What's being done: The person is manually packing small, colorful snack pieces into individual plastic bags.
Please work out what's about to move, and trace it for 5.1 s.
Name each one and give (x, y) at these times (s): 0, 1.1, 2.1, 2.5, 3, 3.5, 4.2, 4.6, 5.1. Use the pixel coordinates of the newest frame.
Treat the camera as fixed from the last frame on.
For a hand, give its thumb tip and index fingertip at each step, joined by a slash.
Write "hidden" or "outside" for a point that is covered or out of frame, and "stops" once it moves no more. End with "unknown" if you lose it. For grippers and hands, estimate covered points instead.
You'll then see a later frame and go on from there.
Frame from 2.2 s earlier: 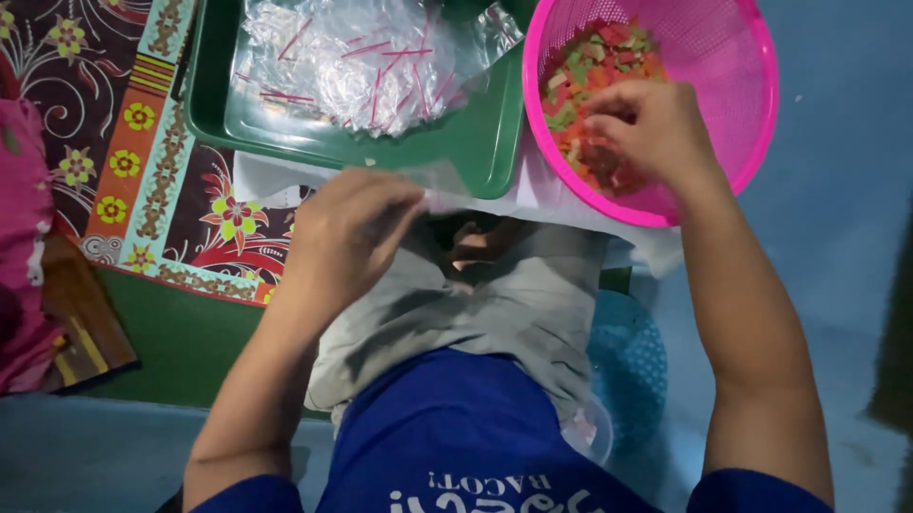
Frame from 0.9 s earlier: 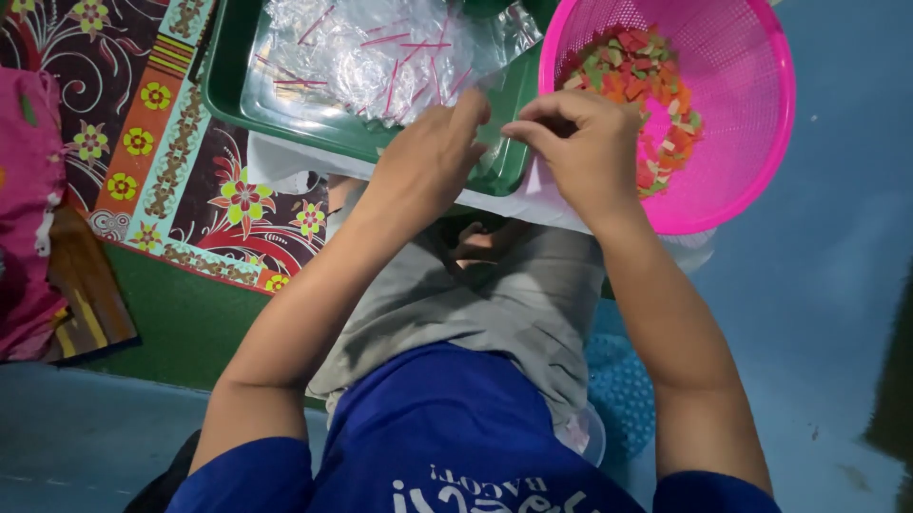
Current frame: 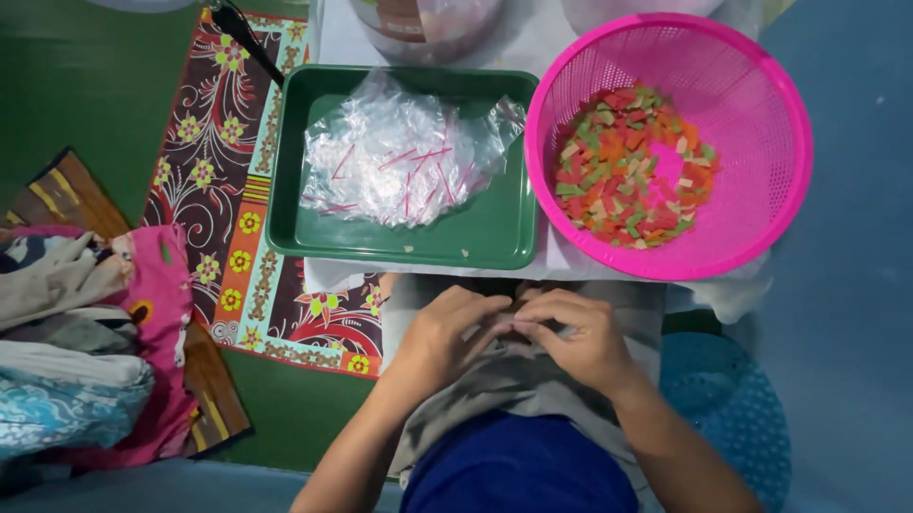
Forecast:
small clear zip bag: hidden hidden hidden hidden hidden (498, 313) (514, 329) (497, 319) (508, 329)
left hand: (506, 320)/(510, 309) (492, 350)/(494, 332) (417, 211)/(401, 193) (396, 208)/(392, 201) (380, 210)/(366, 214) (497, 323)/(494, 315) (507, 345)/(506, 345) (508, 353)/(504, 348) (500, 335)/(499, 328)
right hand: (518, 322)/(516, 319) outside (525, 402)/(515, 374) (497, 392)/(484, 361) (519, 386)/(510, 360) (499, 359)/(506, 330) (519, 333)/(517, 324) (510, 344)/(519, 335) (513, 332)/(515, 329)

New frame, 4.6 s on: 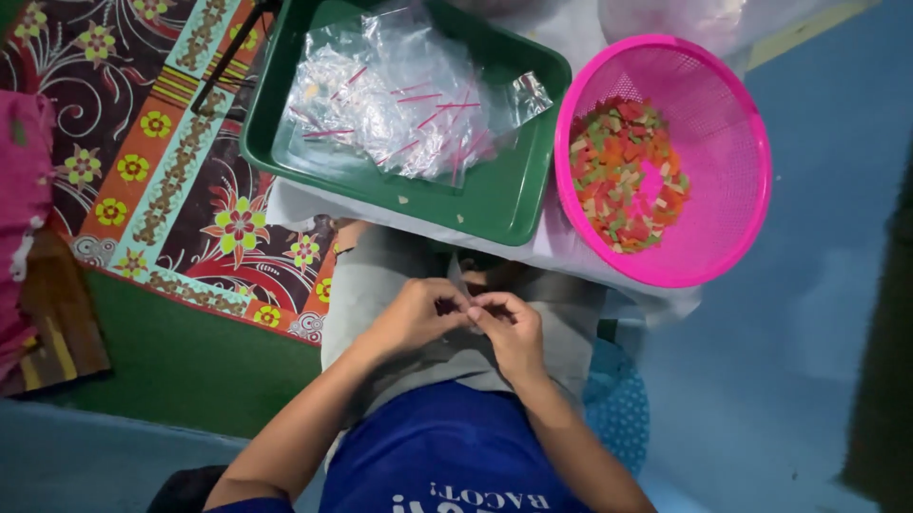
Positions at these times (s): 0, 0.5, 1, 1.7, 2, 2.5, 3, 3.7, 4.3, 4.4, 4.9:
small clear zip bag: (459, 285) (467, 297) (473, 329) (505, 275) (500, 270) (509, 206) (514, 194) (503, 194) (514, 311) stops
pinch of colorful snack pieces: hidden hidden hidden hidden hidden (635, 180) (548, 184) hidden hidden hidden hidden
left hand: (467, 320)/(464, 315) (458, 302)/(458, 295) (456, 334)/(459, 339) (486, 284)/(489, 278) (483, 277)/(485, 274) (491, 202)/(493, 196) (500, 198)/(503, 170) (497, 211)/(495, 208) (507, 299)/(532, 283) (511, 304)/(528, 288) (509, 306)/(511, 305)
right hand: (467, 312)/(476, 305) (473, 301)/(476, 298) (483, 342)/(483, 333) (620, 223)/(624, 186) (626, 209)/(622, 194) (643, 189)/(649, 167) (560, 191)/(563, 170) (506, 239)/(529, 194) (514, 307)/(521, 295) (515, 308)/(519, 305) (522, 308)/(521, 310)

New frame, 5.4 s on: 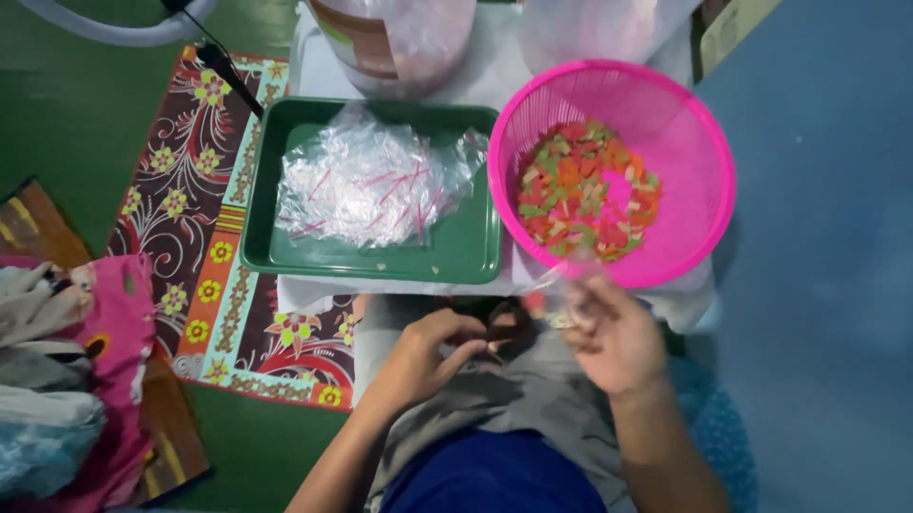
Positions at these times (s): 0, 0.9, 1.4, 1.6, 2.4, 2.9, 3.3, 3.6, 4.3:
small clear zip bag: hidden hidden hidden hidden (482, 319) (487, 317) (511, 342) (511, 358) (478, 332)
left hand: (482, 347)/(483, 332) (427, 371)/(431, 364) (393, 237)/(387, 216) (393, 203)/(391, 194) (494, 344)/(494, 338) (495, 337)/(488, 341) (499, 359)/(503, 358) (492, 355)/(492, 359) (468, 353)/(475, 336)
right hand: (594, 272)/(587, 283) (432, 247)/(412, 203) (492, 429)/(476, 406) (488, 421)/(471, 393) (490, 353)/(500, 333) (519, 333)/(519, 331) (530, 350)/(532, 348) (536, 349)/(529, 335) (595, 232)/(595, 228)

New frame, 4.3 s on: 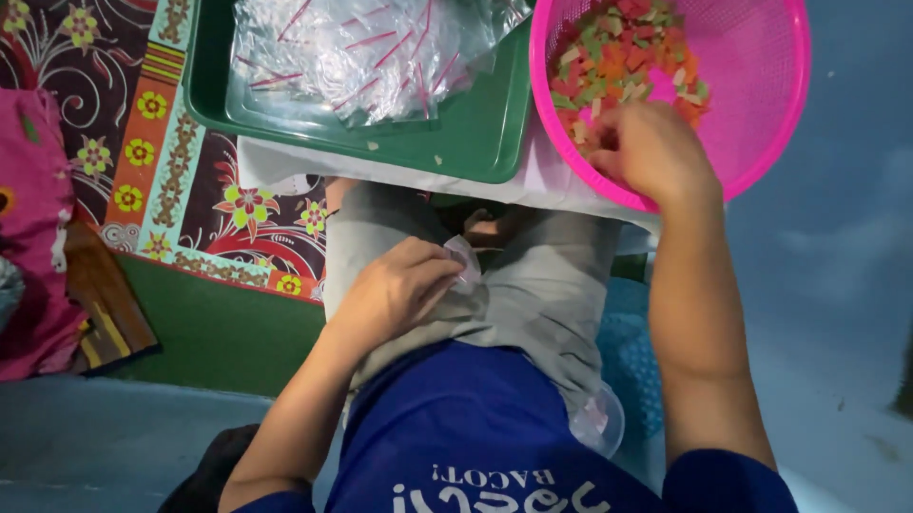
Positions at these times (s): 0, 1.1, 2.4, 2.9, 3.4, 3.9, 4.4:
small clear zip bag: (462, 264) (454, 160) (477, 208) (489, 205) (553, 213) hidden hidden
pinch of colorful snack pieces: hidden (563, 128) (479, 191) (498, 191) (524, 214) hidden hidden
left hand: (449, 284)/(459, 267) (455, 164)/(455, 169) (467, 229)/(483, 203) (480, 234)/(482, 228) (473, 241)/(466, 205) (452, 277)/(461, 251) (406, 220)/(406, 206)
right hand: (601, 163)/(602, 157) (555, 143)/(570, 115) (484, 224)/(486, 217) (485, 223)/(486, 222) (593, 185)/(615, 186) outside (482, 303)/(456, 275)

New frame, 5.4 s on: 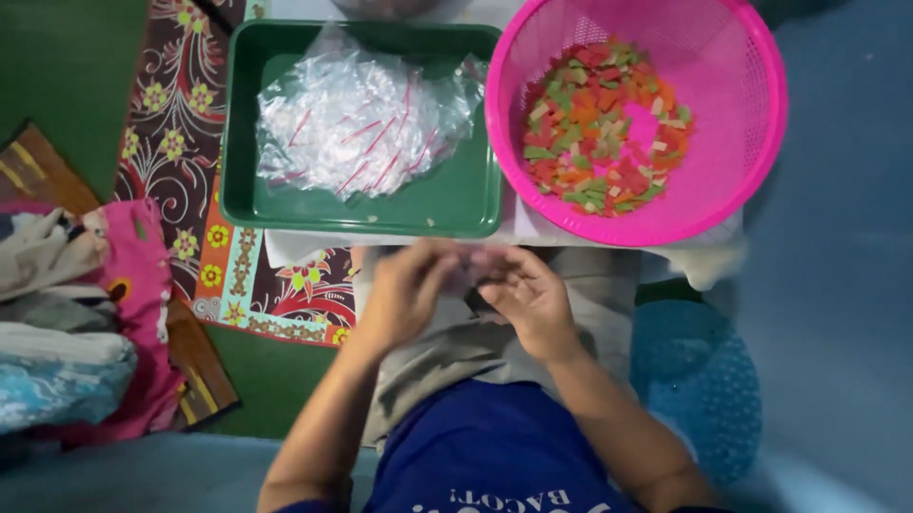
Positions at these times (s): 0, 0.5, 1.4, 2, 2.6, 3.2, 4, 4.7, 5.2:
small clear zip bag: (468, 266) (474, 298) (472, 300) (468, 300) (453, 299) (433, 278) (371, 192) (448, 189) (436, 190)
pinch of colorful snack pieces: hidden hidden hidden hidden hidden hidden (602, 113) (468, 156) hidden
left hand: (453, 261)/(461, 255) (464, 298)/(470, 290) (468, 305)/(465, 310) (451, 321)/(462, 310) (429, 313)/(426, 300) (403, 290)/(402, 279) (340, 210)/(333, 205) (427, 182)/(423, 178) (423, 187)/(414, 184)
right hand: (480, 289)/(488, 252) (484, 292)/(479, 291) (483, 305)/(483, 301) (491, 316)/(493, 313) (582, 199)/(576, 123) (581, 185)/(564, 159) (609, 117)/(615, 85) (511, 151)/(514, 125) (458, 168)/(453, 151)

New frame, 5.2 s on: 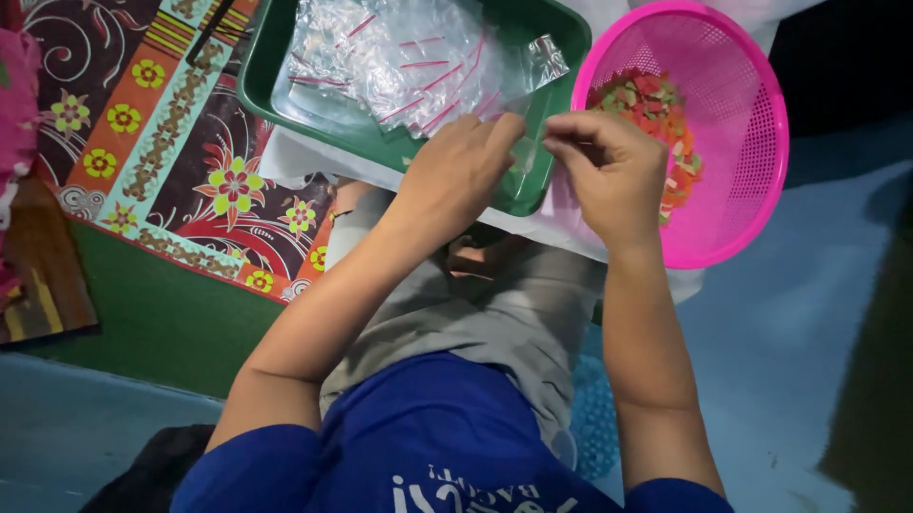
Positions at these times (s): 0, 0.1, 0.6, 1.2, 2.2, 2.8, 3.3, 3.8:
small clear zip bag: (522, 154) (518, 155) (520, 205) (506, 222) hidden hidden hidden hidden
left hand: (507, 146)/(506, 140) (507, 147)/(499, 150) (507, 198)/(522, 186) (502, 219)/(497, 217) (450, 258)/(458, 239) (444, 126)/(447, 107) (418, 77)/(420, 72) (498, 248)/(499, 241)
right hand: (540, 141)/(548, 123) (538, 152)/(551, 127) (519, 204)/(529, 195) (512, 222)/(514, 220) outside (484, 312)/(475, 292) (479, 304)/(467, 284) (494, 261)/(503, 250)

